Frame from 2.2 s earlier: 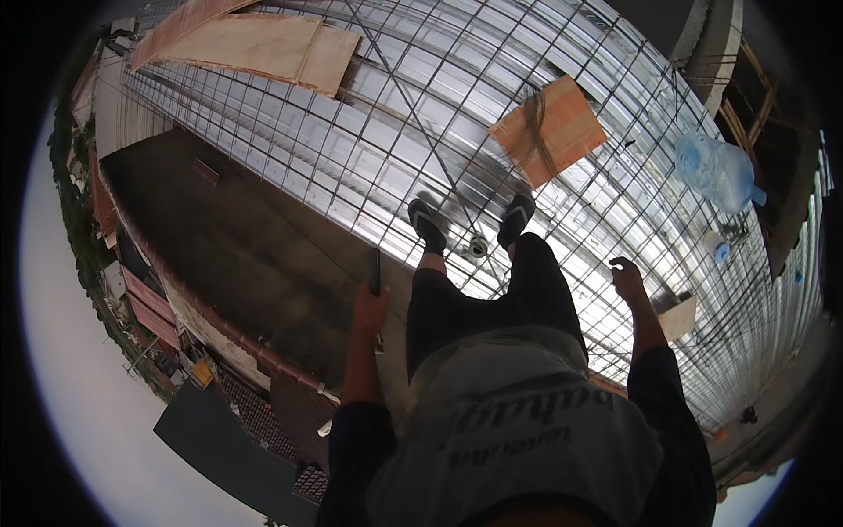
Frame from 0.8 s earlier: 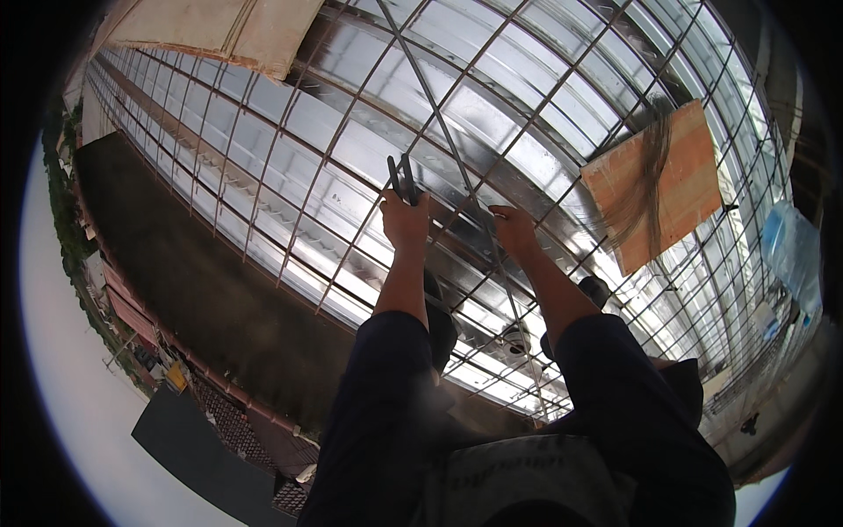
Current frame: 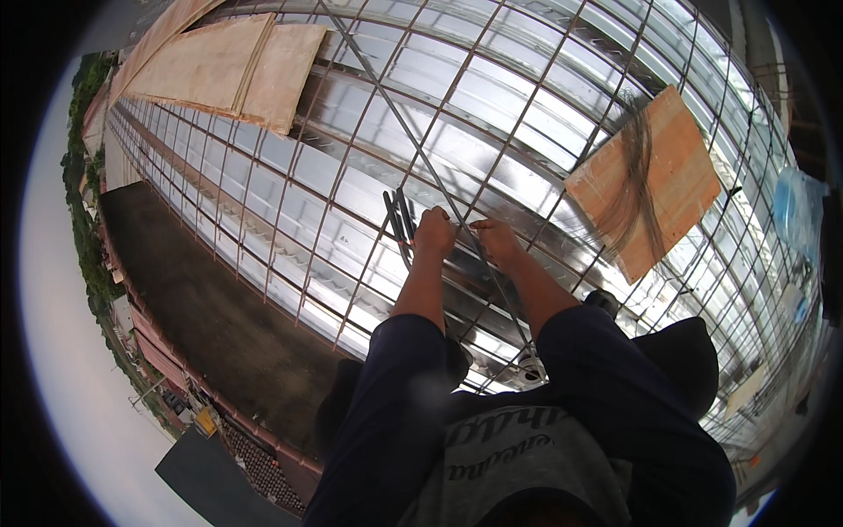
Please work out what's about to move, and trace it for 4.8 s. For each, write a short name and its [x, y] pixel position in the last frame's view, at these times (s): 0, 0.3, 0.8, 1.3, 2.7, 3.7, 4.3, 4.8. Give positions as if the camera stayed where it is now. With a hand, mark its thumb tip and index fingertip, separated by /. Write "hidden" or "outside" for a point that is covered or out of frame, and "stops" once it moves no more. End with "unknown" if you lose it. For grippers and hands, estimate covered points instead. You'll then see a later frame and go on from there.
black-handled pincer pliers: [402, 231] [402, 231] [402, 231] [402, 231] [403, 234] [527, 195] [502, 184] [506, 164]
thin piece of tie wire: [466, 228] [462, 227] [466, 228] [463, 232] [470, 232] [459, 228] [499, 214] [479, 215]
left hand: [448, 222]/[444, 219] [449, 223]/[446, 223] [460, 229]/[459, 228] [458, 226]/[464, 231] [409, 244]/[399, 250] [468, 226]/[460, 231] [540, 215]/[506, 211] [503, 217]/[487, 211]
right hand: [479, 233]/[468, 226] [472, 232]/[467, 233] [472, 232]/[470, 233] [465, 231]/[470, 235] [466, 221]/[464, 233] [532, 199]/[535, 193] [510, 205]/[488, 174] [509, 175]/[488, 153]

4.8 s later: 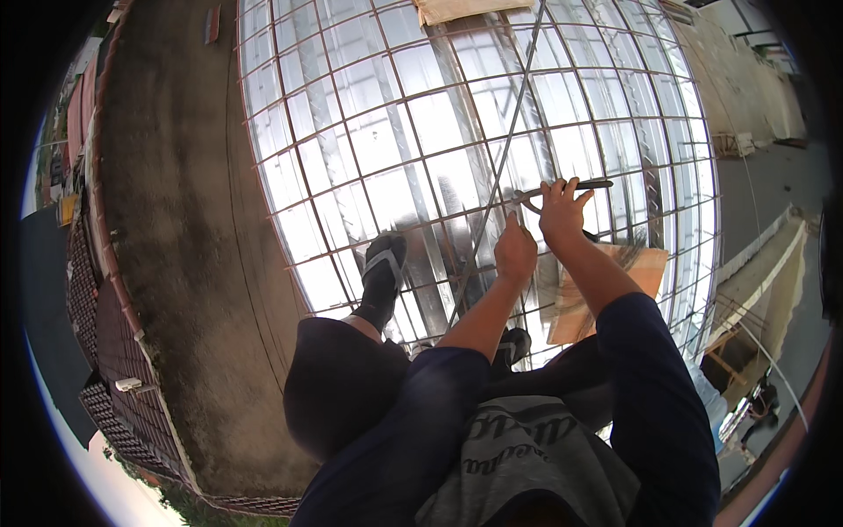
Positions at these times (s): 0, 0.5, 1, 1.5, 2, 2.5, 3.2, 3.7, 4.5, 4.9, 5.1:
black-handled pincer pliers: [556, 200] [539, 205] [538, 221] [522, 249] [541, 228] [533, 236] [541, 225] [539, 236] [536, 240] [540, 237] [533, 239]
left hand: [525, 229]/[512, 215] [526, 230]/[523, 231] [511, 226]/[513, 223] [516, 239]/[522, 217] [526, 232]/[532, 223] [525, 240]/[532, 225] [535, 232]/[540, 226] [536, 245]/[542, 236] [528, 249]/[538, 235] [535, 246]/[538, 226] [531, 245]/[539, 238]
right hand: [547, 208]/[546, 183] [526, 220]/[523, 193] [530, 227]/[531, 223] [515, 252]/[517, 257] [576, 210]/[582, 201] [543, 247]/[551, 245] [554, 242]/[561, 235] [555, 248]/[560, 245] [546, 281]/[559, 255] [549, 262]/[553, 271] [558, 237]/[551, 262]

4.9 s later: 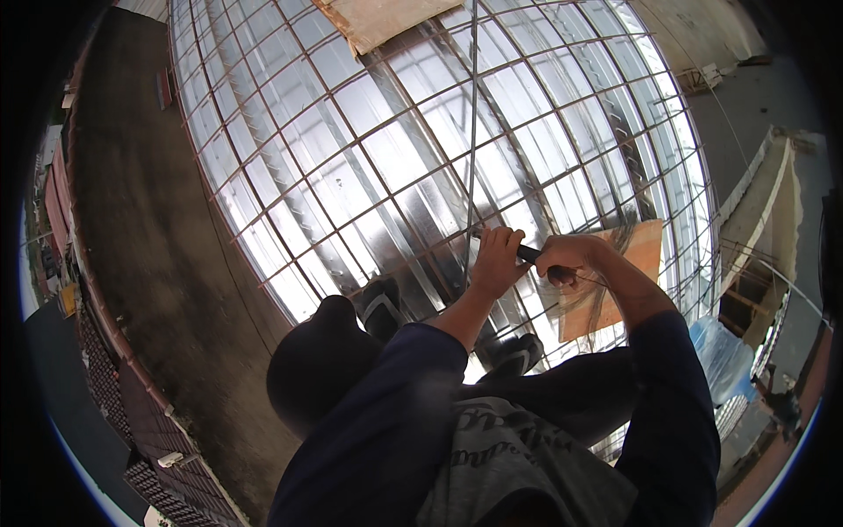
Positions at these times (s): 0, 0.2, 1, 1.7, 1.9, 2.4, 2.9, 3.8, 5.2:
black-handled pincer pliers: [524, 252] [518, 252] [523, 251] [525, 253] [530, 257] [527, 241] [470, 179] [279, 233] hidden
left hand: [522, 258]/[520, 238] [519, 256]/[525, 247] [518, 269]/[525, 250] [523, 257]/[527, 250] [534, 268]/[536, 260] [531, 247]/[536, 247] [479, 186]/[482, 166] [283, 219]/[300, 161] unknown
right hand: [538, 275]/[544, 281] [542, 247]/[541, 271] [536, 276]/[544, 273] [541, 245]/[547, 260] [544, 271]/[558, 255] [578, 233]/[584, 246] [590, 247]/[588, 246] [615, 412]/[611, 399] unknown

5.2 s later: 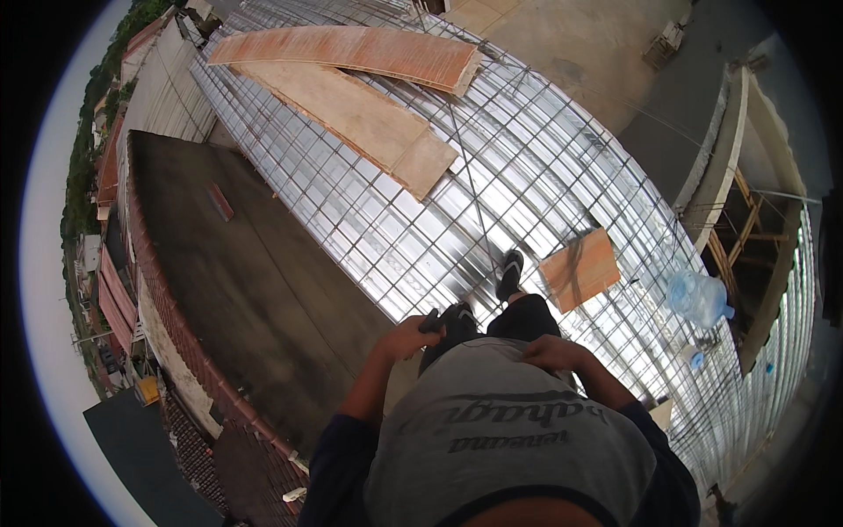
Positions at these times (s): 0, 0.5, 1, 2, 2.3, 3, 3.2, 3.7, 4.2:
black-handled pincer pliers: [427, 324] [433, 291] [439, 259] [430, 199] [427, 183] [496, 199] [499, 220] hidden hidden
left hand: [438, 340]/[442, 335] [478, 351]/[478, 336] [441, 276]/[442, 276] [417, 207]/[417, 207] [430, 204]/[430, 202] [500, 202]/[505, 202] [505, 206]/[507, 208] [436, 275]/[430, 267] [398, 277]/[393, 277]
right hand: [526, 364]/[526, 362] [536, 323]/[529, 321] [496, 275]/[495, 277] [484, 204]/[491, 211] [488, 219]/[488, 224] [532, 228]/[522, 231] [530, 235]/[520, 239] [531, 293]/[537, 296] [511, 307]/[515, 308]

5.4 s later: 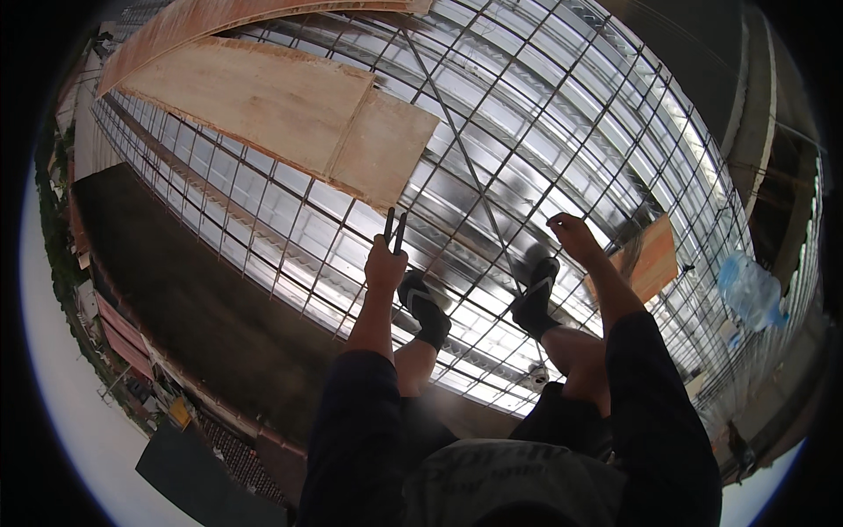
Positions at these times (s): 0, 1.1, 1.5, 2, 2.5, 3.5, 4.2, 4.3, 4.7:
black-handled pincer pliers: [391, 250] [405, 225] stops
left hand: [400, 255]/[384, 247] [450, 203]/[447, 196] [472, 200]/[473, 196] [473, 204]/[470, 207] [481, 194]/[479, 204] [477, 197]/[477, 202] [476, 201]/[477, 211] stops
right hand: [552, 229]/[547, 228] [501, 204]/[499, 202] [497, 196]/[494, 194] [495, 200]/[498, 202] [482, 204]/[486, 209] [494, 204]/[498, 203] [488, 197]/[488, 194] [486, 197]/[487, 191] [486, 201]/[492, 198]

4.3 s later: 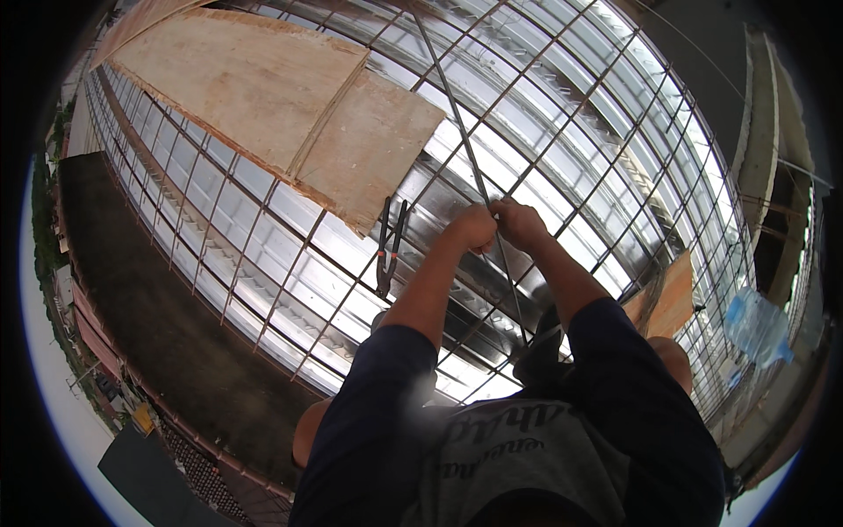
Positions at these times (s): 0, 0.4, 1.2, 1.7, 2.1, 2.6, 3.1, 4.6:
black-handled pincer pliers: [389, 249] [389, 249] [389, 243] [424, 215] [521, 191] [558, 208] [544, 221] [547, 221]
left hand: [489, 226]/[491, 240] [483, 228]/[487, 239] [395, 256]/[379, 244] [433, 226]/[424, 197] [518, 191]/[509, 159] [534, 232]/[531, 236] [540, 242]/[534, 247] [543, 230]/[545, 219]
right hand: [495, 221]/[496, 214] [494, 227]/[501, 223] [488, 220]/[495, 216] [521, 214]/[515, 201] [545, 194]/[548, 180] [576, 214]/[560, 193] [545, 234]/[542, 208] [569, 226]/[571, 208]

